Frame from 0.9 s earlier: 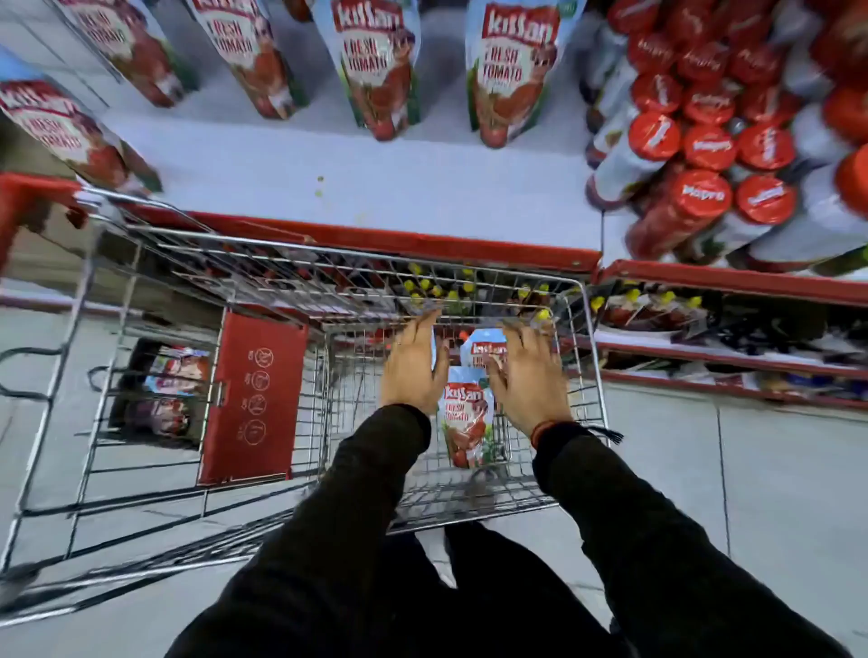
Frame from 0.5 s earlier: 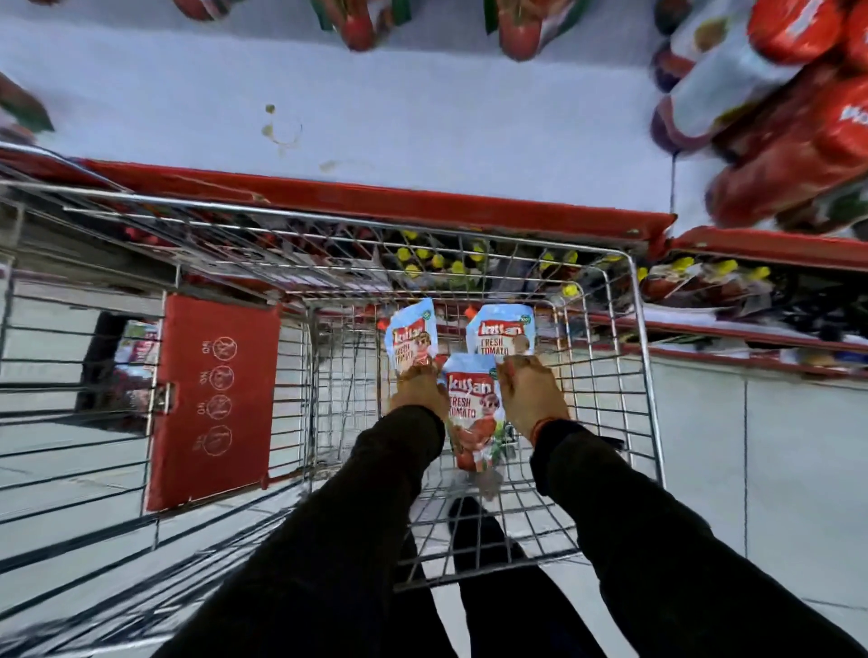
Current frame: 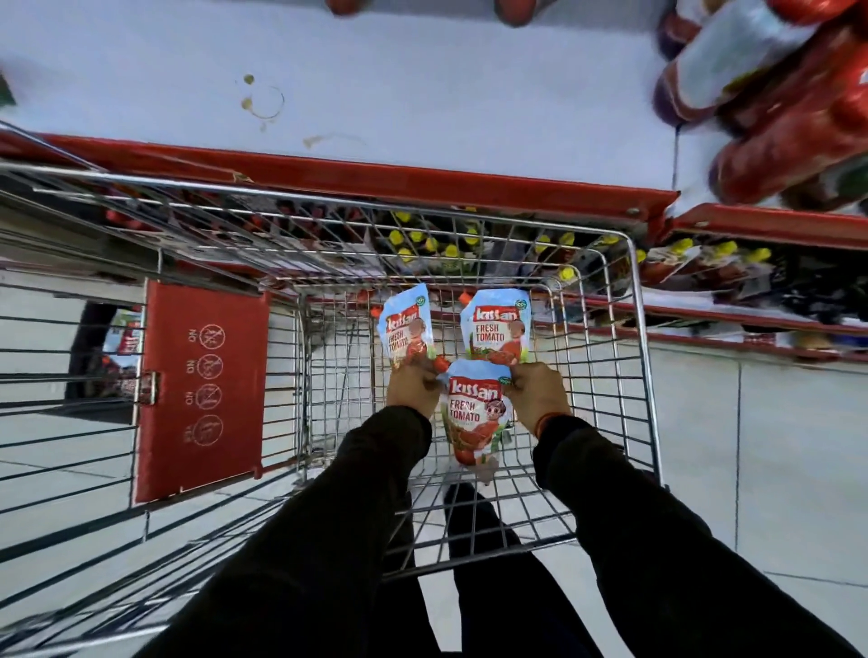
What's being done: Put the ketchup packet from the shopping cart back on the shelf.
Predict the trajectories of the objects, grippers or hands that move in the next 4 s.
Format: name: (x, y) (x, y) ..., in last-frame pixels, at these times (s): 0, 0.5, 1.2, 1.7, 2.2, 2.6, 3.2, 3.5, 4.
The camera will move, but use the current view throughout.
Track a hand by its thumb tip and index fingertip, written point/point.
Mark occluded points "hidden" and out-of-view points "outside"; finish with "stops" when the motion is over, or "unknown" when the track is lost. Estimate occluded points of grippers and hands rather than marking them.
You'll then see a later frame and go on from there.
Kissan ketchup pouch: (476, 410) (451, 408) (183, 163) (82, 42) (84, 58) stops
left hand: (437, 379)/(436, 385) (397, 393)/(404, 388) outside outside outside (199, 256)/(200, 220) (369, 355)/(375, 353) (384, 362)/(386, 358) (369, 352)/(382, 358)
right hand: (504, 385)/(498, 380) (493, 402)/(490, 387) (116, 78)/(148, 80) outside (42, 7)/outside (264, 247)/(265, 225) (433, 341)/(436, 326) (427, 337)/(427, 336) (428, 342)/(428, 336)

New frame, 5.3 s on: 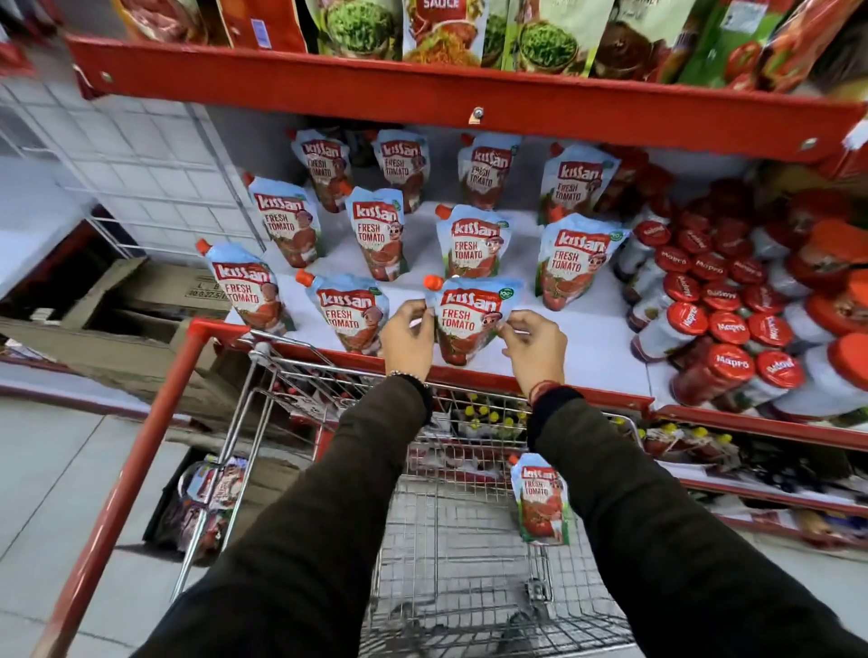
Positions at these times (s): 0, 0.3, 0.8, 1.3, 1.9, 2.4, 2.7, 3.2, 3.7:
Kissan ketchup pouch: (541, 499) (541, 499) (541, 499) (541, 499) (543, 495) (546, 488) (565, 448) (599, 340) (583, 342)
left hand: (425, 313)/(429, 313) (424, 324)/(426, 324) (430, 350)/(423, 339) (503, 456)/(499, 451) (519, 507)/(535, 509) (512, 493)/(510, 497) (524, 458)/(525, 456) (550, 339)/(552, 340) (538, 341)/(538, 340)
right hand: (501, 326)/(500, 324) (497, 335)/(497, 333) (517, 353)/(511, 346) (567, 448)/(559, 451) (568, 500)/(565, 508) (578, 499)/(572, 499) (601, 458)/(596, 453) (631, 352)/(632, 349) (612, 354)/(614, 352)

